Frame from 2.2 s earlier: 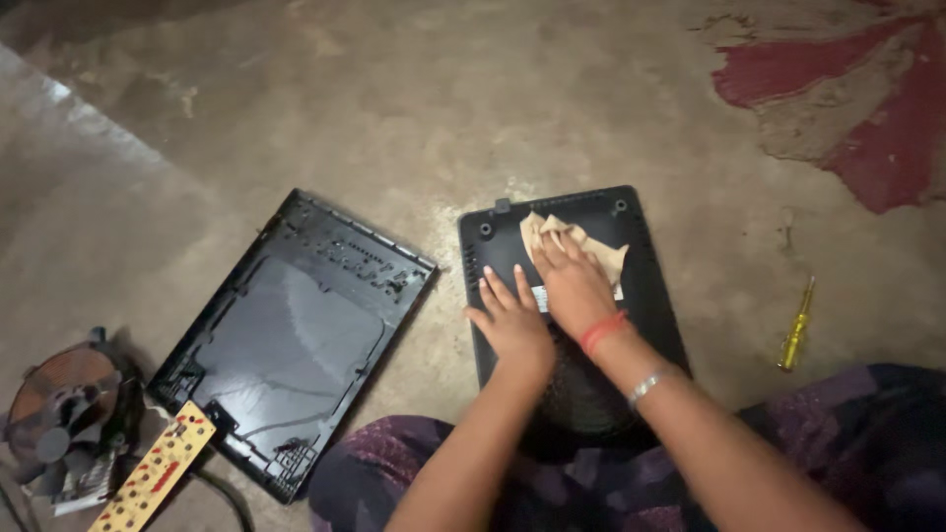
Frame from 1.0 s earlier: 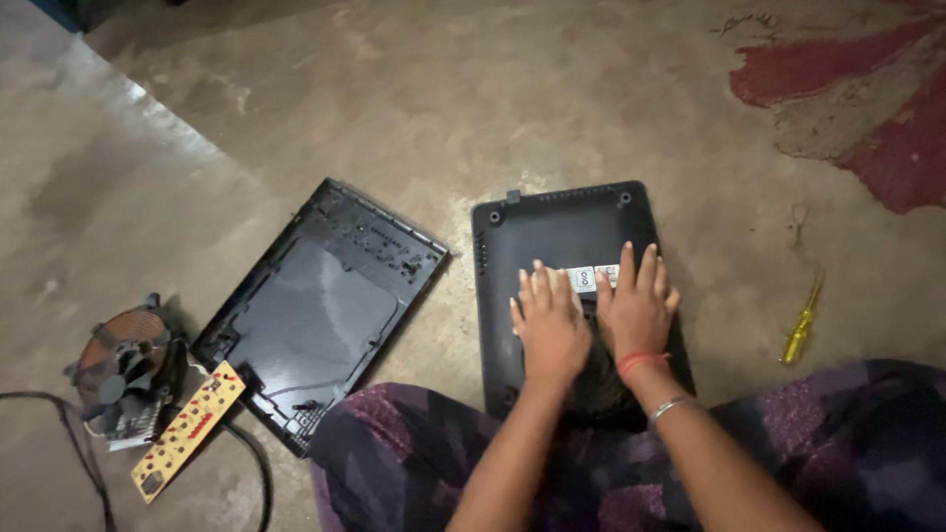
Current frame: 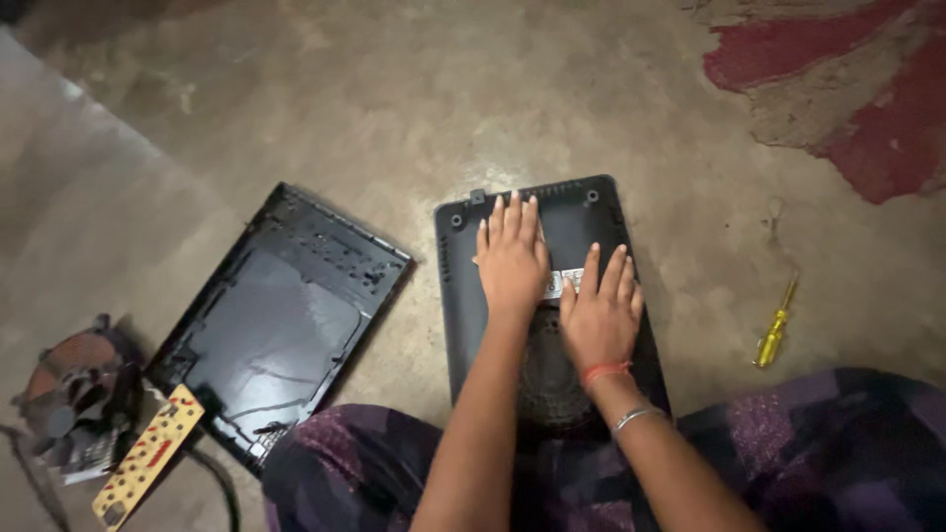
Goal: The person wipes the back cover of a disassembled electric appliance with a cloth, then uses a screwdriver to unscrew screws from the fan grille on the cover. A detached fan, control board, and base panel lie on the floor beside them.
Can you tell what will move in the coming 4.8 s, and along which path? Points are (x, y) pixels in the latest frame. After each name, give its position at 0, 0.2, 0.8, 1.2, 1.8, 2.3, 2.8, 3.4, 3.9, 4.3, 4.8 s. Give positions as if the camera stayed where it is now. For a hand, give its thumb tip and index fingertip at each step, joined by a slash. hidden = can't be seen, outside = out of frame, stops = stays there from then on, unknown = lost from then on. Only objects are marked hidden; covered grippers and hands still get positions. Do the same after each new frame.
beige wiping cloth: (511, 244) (507, 271) (505, 253) (503, 243) (472, 320) (441, 278) (469, 320) (470, 311) (455, 283) (497, 318) (495, 252)
left hand: (536, 237)/(529, 197) (534, 263)/(525, 226) (532, 247)/(522, 208) (529, 232)/(520, 194) (498, 299)/(470, 284) (449, 239)/(424, 232) (498, 275)/(463, 248) (501, 256)/(459, 235) (474, 241)/(439, 226) (542, 281)/(520, 246) (543, 220)/(530, 183)

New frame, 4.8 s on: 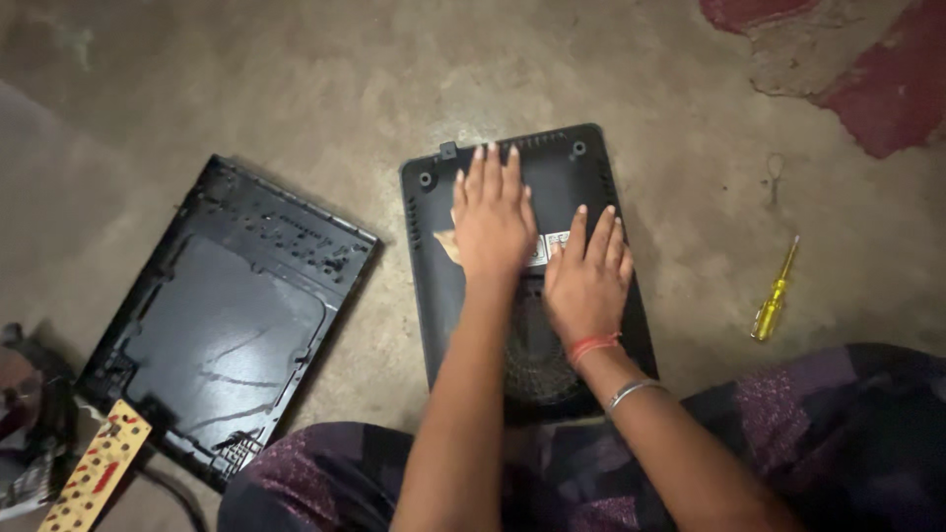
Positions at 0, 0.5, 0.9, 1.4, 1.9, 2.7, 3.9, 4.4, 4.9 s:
beige wiping cloth: (473, 226) (469, 235) (463, 277) (463, 202) (453, 287) (422, 249) (462, 197) (464, 265) (449, 218)
left hand: (524, 189)/(509, 147) (521, 195)/(502, 156) (518, 241)/(495, 199) (515, 157)/(496, 129) (506, 248)/(485, 208) (437, 190)/(398, 174) (520, 160)/(507, 121) (521, 234)/(496, 186) (494, 173)/(465, 140)

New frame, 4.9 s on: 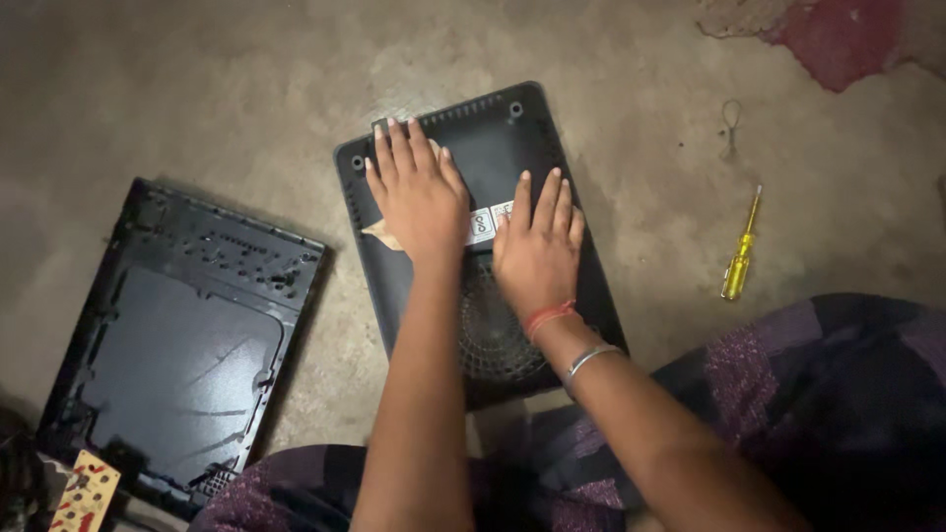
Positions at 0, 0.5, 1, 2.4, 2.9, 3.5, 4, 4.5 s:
beige wiping cloth: (405, 207) (430, 253) (413, 220) (402, 194) (414, 250) (407, 194) (400, 267) (354, 224)
left hand: (444, 153)/(409, 122) (474, 204)/(439, 164) (449, 166)/(410, 132) (452, 149)/(413, 114) (465, 219)/(420, 177) (454, 141)/(412, 107) (448, 224)/(418, 182) (359, 180)/(323, 169)

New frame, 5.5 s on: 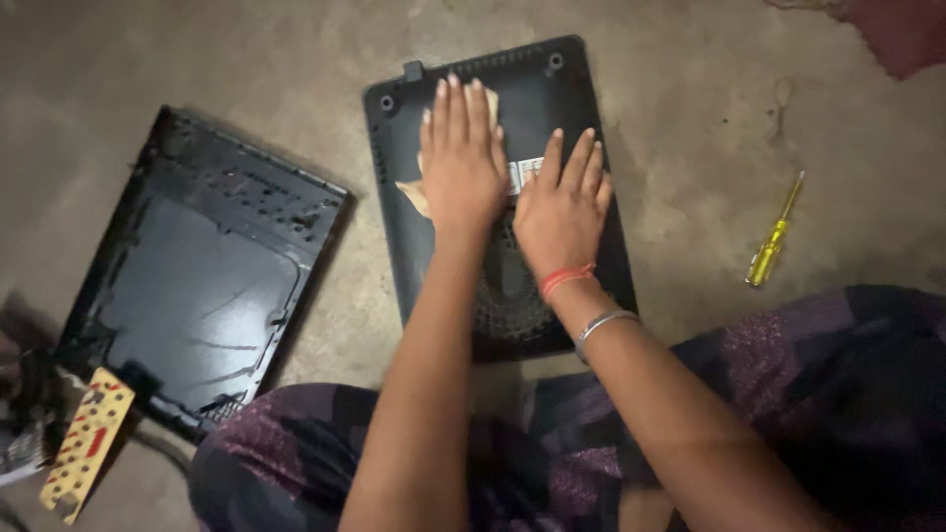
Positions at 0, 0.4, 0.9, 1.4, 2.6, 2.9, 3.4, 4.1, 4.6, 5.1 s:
black plastic back cover with fan grille: (498, 199) (498, 199) (498, 199) (498, 199) (498, 199) (498, 199) (498, 199) (500, 208) (496, 213) (512, 217)
beige wiping cloth: (451, 155) (448, 139) (452, 201) (437, 126) (435, 134) (462, 215) (472, 281) (465, 310) (396, 318) (417, 313)
left hand: (497, 126)/(472, 79) (494, 108)/(462, 60) (491, 172)/(453, 131) (483, 84)/(442, 46) (482, 101)/(446, 59) (506, 188)/(470, 147) (530, 286)/(558, 246) (503, 292)/(527, 269) (402, 249)/(397, 250) (427, 276)/(396, 256)
right hand: (530, 177)/(563, 134) (532, 174)/(564, 131) (533, 167)/(564, 125) (533, 173)/(565, 131) (531, 170)/(564, 127) (525, 154)/(558, 106) (648, 193)/(644, 173) (589, 244)/(597, 235) (607, 228)/(614, 214) (638, 241)/(642, 220)

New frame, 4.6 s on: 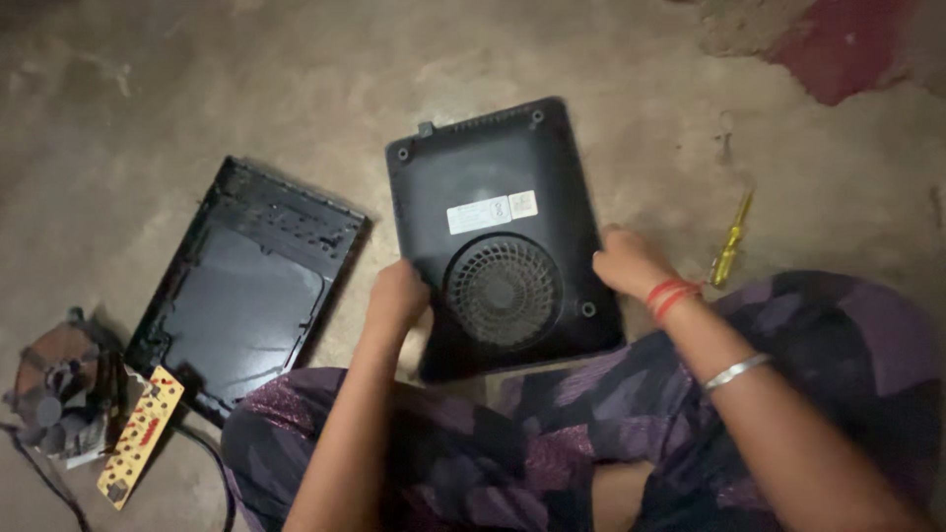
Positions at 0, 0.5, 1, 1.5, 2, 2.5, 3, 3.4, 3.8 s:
black plastic back cover with fan grille: (500, 241) (513, 242) (510, 242) (509, 243) (511, 239) (510, 239) (509, 229) (508, 224) (510, 214)
beige wiping cloth: (411, 337) (428, 330) (424, 353) (451, 367) (460, 364) (456, 360) (452, 351) (447, 340) (448, 326)
left hand: (417, 274)/(413, 275) (438, 296)/(411, 279) (439, 302)/(410, 283) (436, 297)/(411, 281) (431, 288)/(417, 280) (429, 285)/(415, 277) (429, 281)/(411, 270) (439, 256)/(402, 251) (447, 259)/(410, 240)
right hand: (600, 250)/(607, 239) (627, 260)/(632, 242) (632, 259)/(640, 244) (651, 262)/(641, 253) (630, 250)/(627, 257) (629, 247)/(627, 245) (616, 233)/(617, 246) (613, 219)/(611, 232) (597, 204)/(589, 210)

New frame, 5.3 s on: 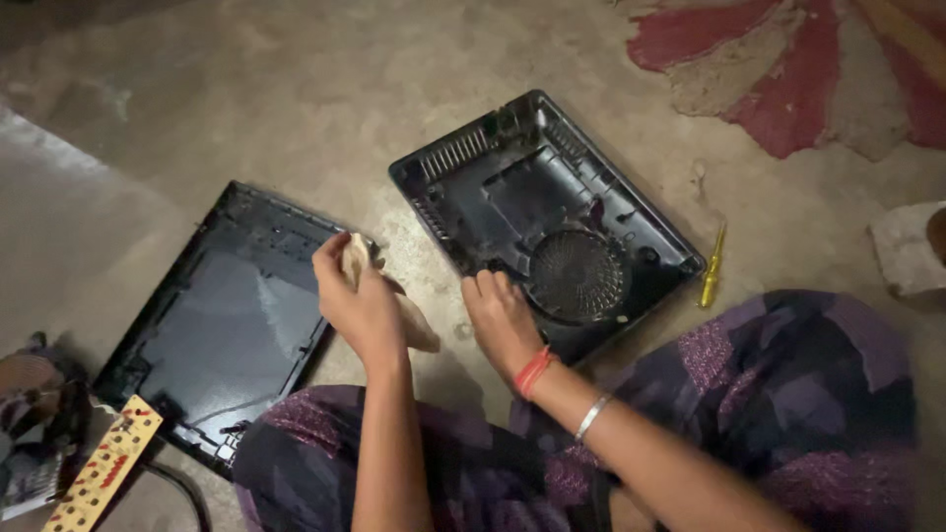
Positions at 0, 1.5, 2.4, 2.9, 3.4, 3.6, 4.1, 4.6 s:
black plastic back cover with fan grille: (544, 225) (548, 235) (551, 234) (538, 227) (483, 182) (537, 127) (516, 211) (516, 249)
beige wiping cloth: (384, 290) (550, 263) (535, 288) (623, 257) (636, 231) (642, 215) stops
yellow screwdriver: (712, 267) (712, 267) (712, 267) (712, 267) (712, 267) (710, 276) (651, 247) (566, 207)
left hand: (363, 268)/(346, 239) (484, 320)/(434, 282) (490, 314)/(436, 276) (489, 295)/(472, 276) (421, 183)/(415, 99) (498, 194)/(500, 112) (572, 276)/(578, 231) (589, 356)/(591, 327)
right hand: (480, 304)/(472, 297) (573, 246)/(581, 249) (556, 299)/(546, 295) (639, 246)/(641, 226) (649, 208)/(677, 169) (689, 259)/(707, 240) (735, 178)/(738, 187) (596, 201)/(594, 198)

